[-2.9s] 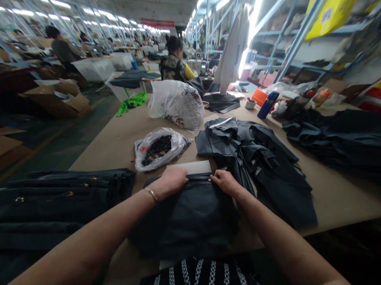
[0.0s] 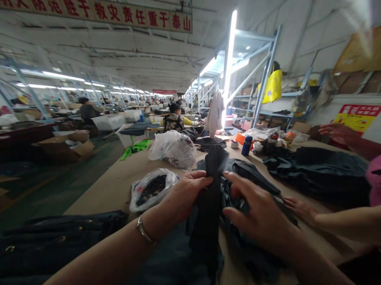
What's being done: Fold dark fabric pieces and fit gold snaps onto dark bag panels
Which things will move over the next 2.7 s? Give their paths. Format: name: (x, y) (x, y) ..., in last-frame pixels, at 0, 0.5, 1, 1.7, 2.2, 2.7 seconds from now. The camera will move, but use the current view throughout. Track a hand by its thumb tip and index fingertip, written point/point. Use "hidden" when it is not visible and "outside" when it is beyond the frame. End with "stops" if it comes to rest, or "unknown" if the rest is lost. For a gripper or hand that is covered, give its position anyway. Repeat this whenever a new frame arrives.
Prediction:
dark bag panel with gold hardware: (207, 210) (214, 217) (204, 213) (203, 219) (175, 263) (170, 273)
left hand: (216, 181)/(217, 181) (208, 182)/(211, 180) (207, 174)/(212, 171) (197, 198)/(202, 186) (156, 221)/(151, 230) (170, 222)/(166, 227)
right hand: (233, 206)/(227, 179) (224, 197)/(227, 203) (235, 202)/(222, 199) (218, 192)/(216, 196) (204, 226)/(202, 223) (199, 220)/(204, 227)

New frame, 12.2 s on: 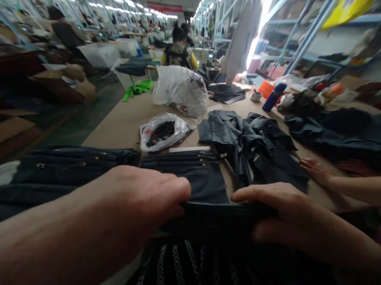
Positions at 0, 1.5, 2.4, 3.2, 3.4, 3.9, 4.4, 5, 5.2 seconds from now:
dark bag panel with gold hardware: (211, 222) (204, 180) (187, 196) (187, 196) (187, 196) (187, 196) (187, 196) hidden hidden
dark bag panel with gold hardware: hidden hidden (251, 129) (286, 142) (280, 160) (294, 166) (198, 224) (184, 207) (184, 203)
left hand: (172, 198)/(159, 203) (196, 182)/(201, 172) (221, 146)/(223, 149) (266, 148)/(267, 150) (263, 157)/(263, 159) unknown
right hand: (249, 231)/(232, 204) (213, 158)/(212, 153) (273, 130)/(261, 126) (291, 154)/(275, 147) (274, 170)/(269, 154) (292, 163)/(282, 159) (229, 196)/(229, 197) (207, 172)/(211, 177) (211, 165)/(212, 166)

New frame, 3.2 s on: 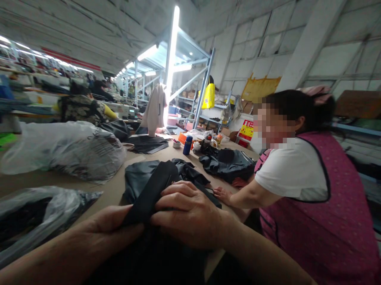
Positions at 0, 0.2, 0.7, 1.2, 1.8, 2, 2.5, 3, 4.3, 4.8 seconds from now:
dark bag panel with gold hardware: (149, 222) (153, 238) (146, 252) outside outside outside outside outside outside hidden
dark bag panel with gold hardware: hidden hidden hidden hidden hidden hidden (147, 188) (138, 195) outside outside
left hand: (146, 226)/(157, 221) (144, 238)/(156, 232) unknown
right hand: (159, 229)/(150, 224) (155, 249)/(152, 229) (159, 239)/(155, 236) outside (113, 275)/(123, 277) (121, 255)/(125, 254) (154, 187)/(160, 184) (146, 180)/(149, 181) outside outside

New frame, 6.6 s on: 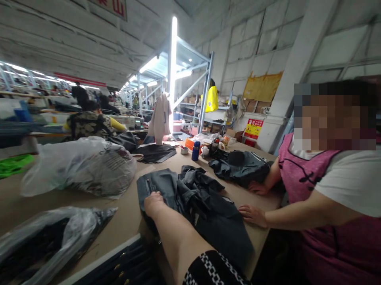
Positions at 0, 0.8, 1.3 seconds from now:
dark bag panel with gold hardware: (160, 192) (163, 196) outside
left hand: (159, 230)/(176, 211) outside outside
right hand: (246, 212)/(238, 213) (169, 198)/(170, 203) outside

